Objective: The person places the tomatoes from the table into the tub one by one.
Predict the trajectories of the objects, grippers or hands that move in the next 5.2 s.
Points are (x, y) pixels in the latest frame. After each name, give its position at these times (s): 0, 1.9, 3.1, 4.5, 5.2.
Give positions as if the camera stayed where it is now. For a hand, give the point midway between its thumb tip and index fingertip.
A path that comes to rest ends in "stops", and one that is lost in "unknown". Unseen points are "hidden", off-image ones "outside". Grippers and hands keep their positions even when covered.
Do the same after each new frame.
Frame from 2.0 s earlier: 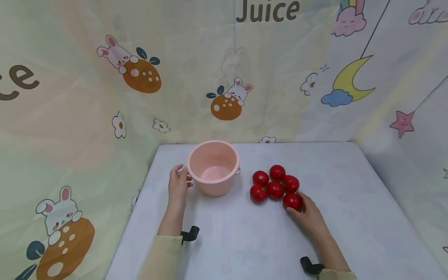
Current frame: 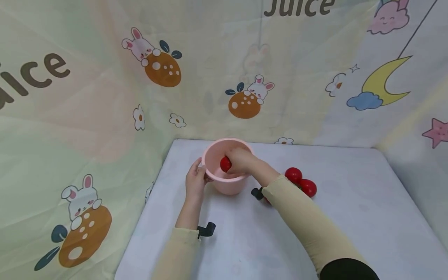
red tomato: (226, 163) (233, 175) stops
red tomato: (308, 187) hidden (311, 185) (240, 165) (248, 168)

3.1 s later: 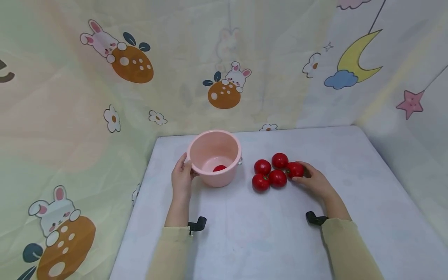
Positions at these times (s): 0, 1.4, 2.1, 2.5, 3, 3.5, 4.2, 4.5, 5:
red tomato: (295, 170) (221, 159) (229, 162) stops
red tomato: (280, 160) (280, 160) (280, 160) (280, 160) (282, 160) (282, 160) (284, 154) (278, 141) (248, 133)
right hand: (297, 169) (222, 158) (249, 140) (284, 156) (283, 159) (283, 160) (285, 153) (279, 139) (250, 132)

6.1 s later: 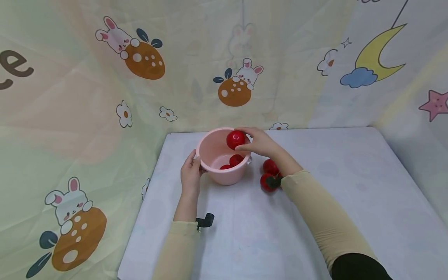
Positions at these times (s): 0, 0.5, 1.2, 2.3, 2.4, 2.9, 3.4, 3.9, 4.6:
red tomato: (236, 140) (234, 149) (217, 163) stops
right hand: (237, 139) (234, 150) (232, 149) (294, 171) (294, 173) (293, 177) (291, 178) (290, 179) (292, 174)

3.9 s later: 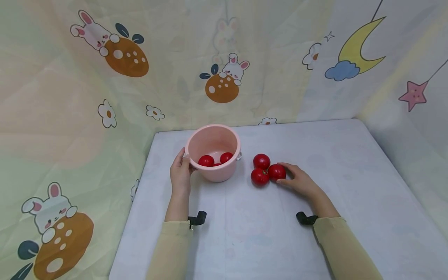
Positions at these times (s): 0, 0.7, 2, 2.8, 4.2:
red tomato: (277, 173) (278, 168) (257, 137) (235, 138) (222, 159)
right hand: (280, 173) (281, 169) (260, 137) (238, 138) (223, 147)

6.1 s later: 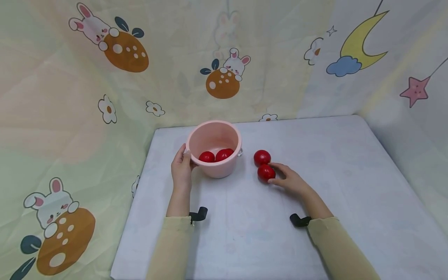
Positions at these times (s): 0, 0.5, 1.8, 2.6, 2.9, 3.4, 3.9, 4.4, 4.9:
red tomato: (266, 173) (266, 173) (264, 155) (232, 128) (224, 131) (222, 138) (223, 140) (216, 146) (216, 146)
right hand: (271, 173) (270, 174) (268, 156) (236, 128) (227, 131) (225, 139) (225, 140) (227, 138) (254, 136)

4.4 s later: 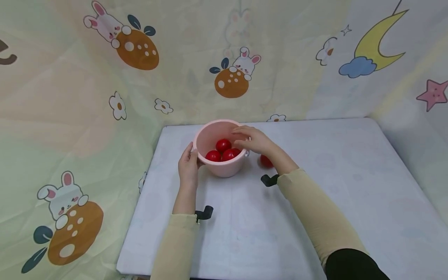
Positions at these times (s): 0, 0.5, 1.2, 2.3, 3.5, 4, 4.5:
red tomato: (266, 161) (266, 161) (266, 161) hidden (247, 131) (231, 136) (230, 138)
right hand: (235, 138) (263, 136) (274, 151) unknown

